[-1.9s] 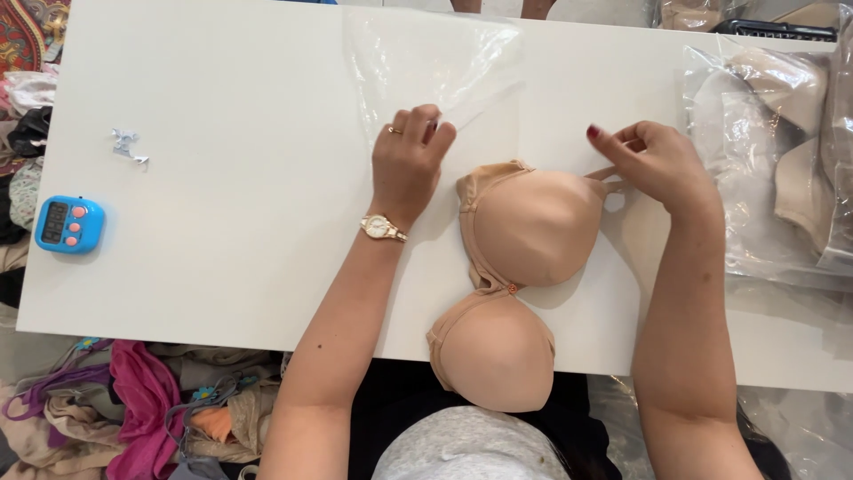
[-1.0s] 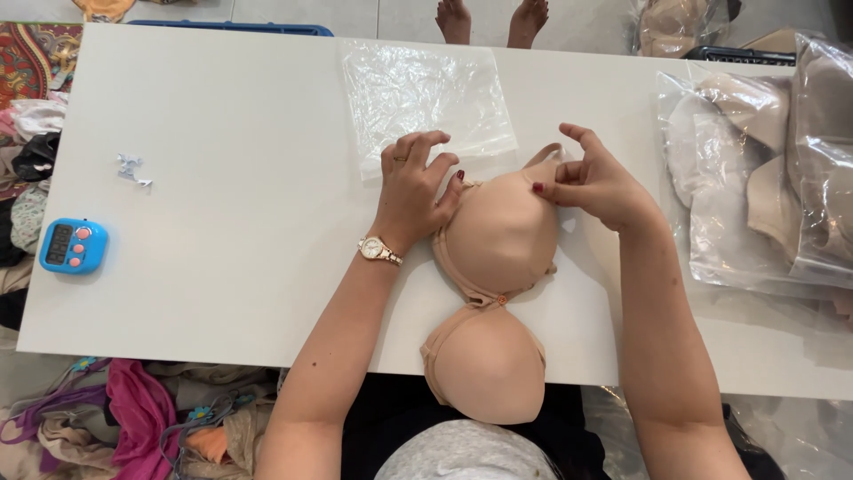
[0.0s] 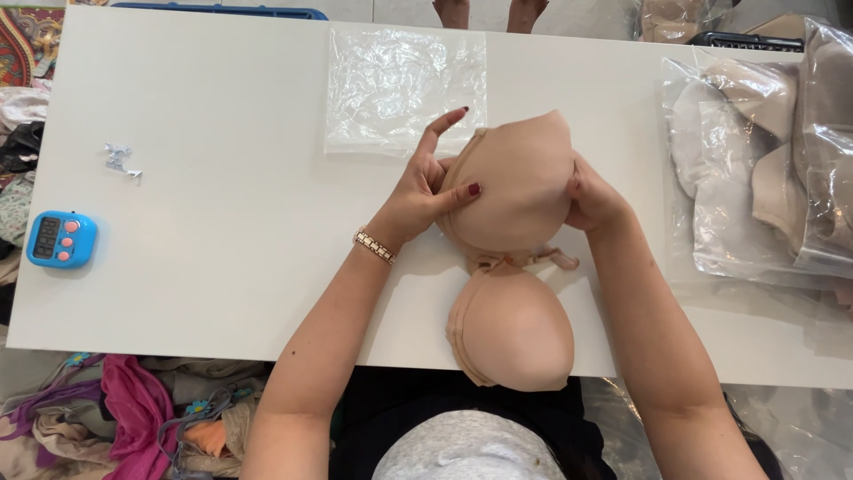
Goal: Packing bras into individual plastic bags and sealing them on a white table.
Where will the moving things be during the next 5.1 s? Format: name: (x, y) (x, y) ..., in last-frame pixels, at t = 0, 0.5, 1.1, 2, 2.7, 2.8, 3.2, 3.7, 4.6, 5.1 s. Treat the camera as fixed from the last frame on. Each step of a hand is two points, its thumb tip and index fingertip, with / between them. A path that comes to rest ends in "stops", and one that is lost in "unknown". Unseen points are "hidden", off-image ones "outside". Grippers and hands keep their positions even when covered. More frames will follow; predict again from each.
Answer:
beige padded bra: (512, 253) (520, 247) (517, 181) (488, 252) (499, 268) (501, 260) (514, 226) (502, 200) (504, 200) (499, 191)
clear plastic zip bag: (407, 91) (407, 91) (414, 90) (440, 84) (482, 77) (470, 79) (483, 83) (482, 76) (501, 94) (491, 104)
left hand: (473, 190)/(461, 122) (429, 156)/(438, 121) (412, 148)/(415, 123) (443, 142)/(445, 118) (436, 152)/(479, 129) (427, 153)/(476, 130) (466, 186)/(498, 145) (472, 164)/(479, 128) (477, 181)/(521, 174) (434, 134)/(365, 99)
right hand: (560, 176)/(517, 143) (550, 185)/(541, 150) (577, 124)/(574, 106) (502, 189)/(496, 164) (508, 197)/(492, 165) (511, 181)/(499, 151) (528, 132)/(529, 126) (480, 183)/(497, 158) (507, 158)/(513, 138) (511, 157)/(512, 154)

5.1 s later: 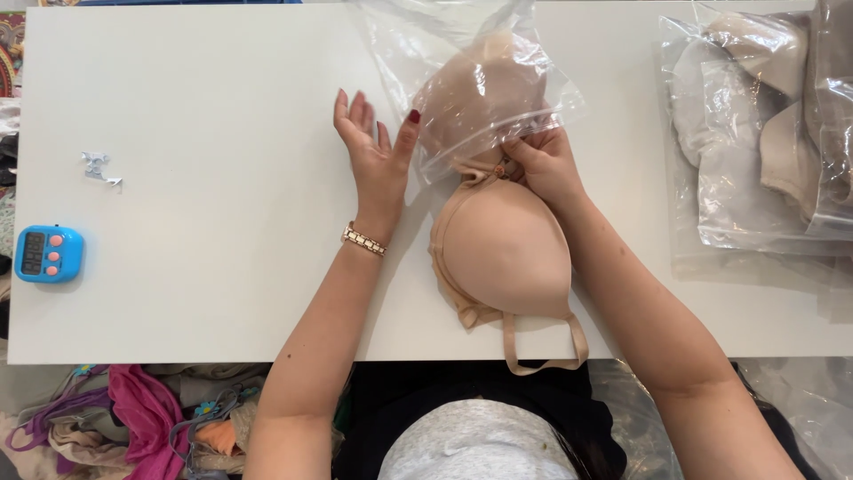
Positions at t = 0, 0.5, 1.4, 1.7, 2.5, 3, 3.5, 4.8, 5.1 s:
beige padded bra: (490, 173) (488, 183) (434, 138) (454, 126) (447, 97) (444, 77) (441, 77) (436, 83) (434, 75)
clear plastic zip bag: (469, 83) (463, 91) (381, 67) (408, 71) (430, 67) (427, 68) (424, 71) (408, 75) (405, 69)
left hand: (416, 118)/(342, 86) (475, 162)/(440, 109) (398, 116)/(344, 87) (441, 134)/(386, 85) (428, 136)/(361, 90) (441, 151)/(410, 92) (440, 145)/(426, 102) (477, 169)/(436, 88) (468, 164)/(459, 101)
right hand: (501, 136)/(502, 134) (491, 127)/(528, 104) (484, 181)/(467, 133) (504, 140)/(504, 111) (498, 134)/(508, 96) (501, 133)/(509, 125) (519, 125)/(520, 96) (503, 133)/(497, 118) (507, 126)/(509, 122)

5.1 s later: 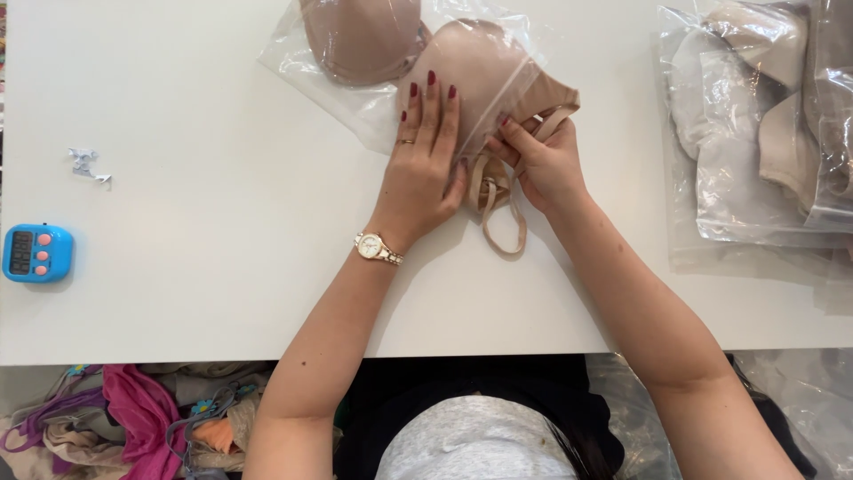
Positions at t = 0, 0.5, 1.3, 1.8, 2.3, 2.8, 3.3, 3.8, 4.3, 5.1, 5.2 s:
clear plastic zip bag: (400, 64) (417, 70) (400, 65) (396, 62) (412, 66) (411, 72) (400, 69) (412, 67) stops
left hand: (465, 160)/(455, 96) (490, 166)/(491, 111) (430, 137)/(433, 92) (438, 137)/(428, 91) (469, 150)/(454, 103) (468, 157)/(477, 108) (410, 116)/(427, 91) (420, 119)/(446, 98) (413, 134)/(451, 97) (424, 137)/(451, 99) (416, 144)/(453, 100)
right hand: (504, 121)/(506, 117) (503, 117)/(502, 112) (527, 101)/(542, 126) (479, 170)/(497, 168) (502, 149)/(507, 140) (496, 130)/(479, 115) (494, 192)/(481, 193) (528, 167)/(526, 147) (537, 128)/(535, 100) (528, 125)/(536, 145) (530, 125)/(541, 147)

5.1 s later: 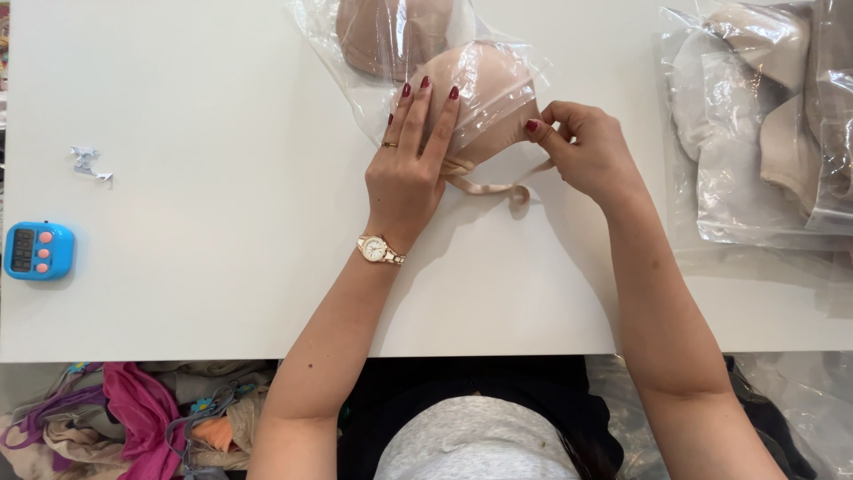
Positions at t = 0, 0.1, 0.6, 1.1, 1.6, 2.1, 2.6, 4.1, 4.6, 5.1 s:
beige padded bra: (437, 72) (438, 72) (446, 73) (455, 70) (468, 65) (485, 71) (469, 76) (444, 82) (467, 72) (505, 77)
clear plastic zip bag: (418, 64) (420, 64) (430, 67) (439, 65) (460, 65) (479, 69) (461, 73) (443, 79) (461, 71) (500, 82)
left hand: (425, 135)/(453, 98) (417, 142)/(455, 98) (439, 127)/(462, 97) (480, 159)/(494, 112) (450, 152)/(428, 89) (458, 165)/(477, 108) (465, 172)/(462, 103) (505, 170)/(528, 147) (455, 194)/(430, 113) (463, 196)/(454, 115)
right hand: (530, 124)/(538, 144) (532, 124)/(543, 146) (517, 120)/(509, 126) (522, 117)/(516, 98) (542, 103)/(533, 78) (544, 104)/(541, 82) (522, 145)/(523, 93) (513, 125)/(513, 101) (540, 111)/(530, 86) (540, 111)/(574, 73)

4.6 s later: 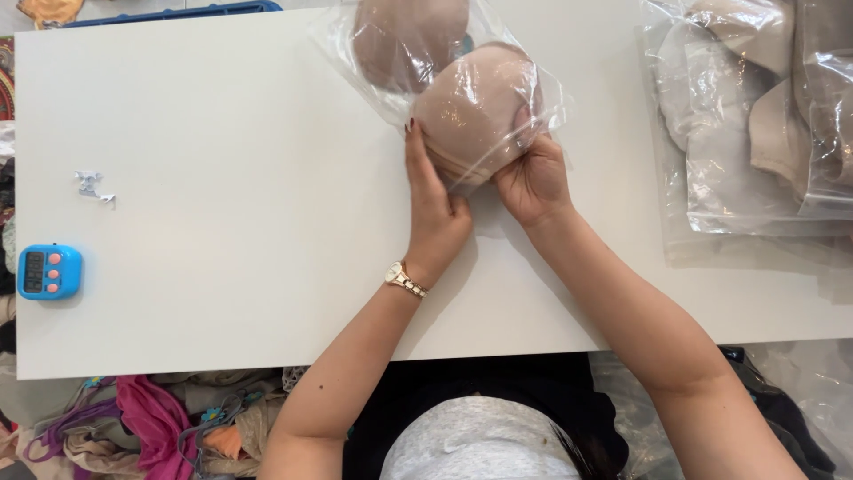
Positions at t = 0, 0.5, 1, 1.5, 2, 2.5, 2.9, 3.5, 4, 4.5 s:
beige padded bra: (449, 77) (483, 81) (470, 83) (460, 85) (451, 82) (389, 74) (371, 70) (375, 73) (435, 85) (448, 82)
clear plastic zip bag: (443, 77) (477, 87) (470, 86) (464, 90) (458, 88) (403, 79) (381, 75) (390, 77) (444, 79) (461, 82)
left hand: (443, 198)/(412, 121) (451, 200)/(435, 122) (468, 193)/(456, 168) (461, 173)/(451, 143) (447, 155)/(435, 155) (378, 136)/(368, 136) (362, 135)/(353, 135) (373, 135)/(363, 135) (415, 139)/(406, 137) (449, 154)/(433, 136)
right hand: (525, 111)/(515, 87) (518, 113)/(551, 73) (513, 118)/(517, 95) (488, 137)/(503, 114) (461, 151)/(499, 99) (456, 153)/(459, 140) (455, 171)/(479, 117) (471, 152)/(449, 146) (526, 148)/(505, 142) (498, 160)/(498, 157)

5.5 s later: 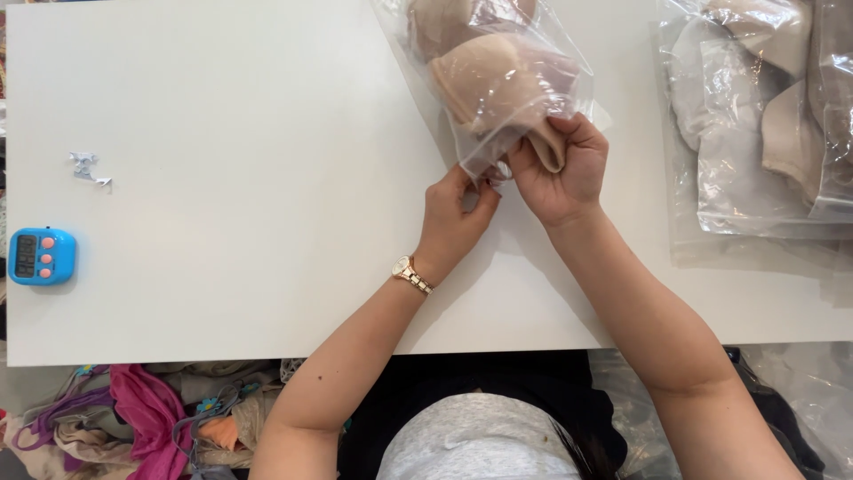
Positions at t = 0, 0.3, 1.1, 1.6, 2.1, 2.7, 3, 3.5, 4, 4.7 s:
beige padded bra: (482, 61) (486, 68) (459, 66) (456, 67) (459, 66) (447, 71) stops
clear plastic zip bag: (485, 69) (486, 73) (467, 77) (465, 78) (467, 77) (458, 78) stops
left hand: (489, 184)/(488, 186) (488, 191)/(489, 181) (451, 157)/(445, 153) (456, 159)/(451, 160) (455, 159)/(457, 168) (463, 159)/(440, 148) (453, 154)/(434, 146) (452, 156)/(435, 153) (449, 163)/(428, 146) (434, 152)/(415, 134)
right hand: (557, 119)/(557, 127) (551, 131)/(562, 154) (478, 135)/(490, 128) (491, 123)/(488, 138) (497, 140)/(507, 178) (474, 139)/(474, 139) (473, 146)/(484, 150) (475, 133)/(482, 153) (492, 124)/(467, 128) (478, 131)/(483, 130)

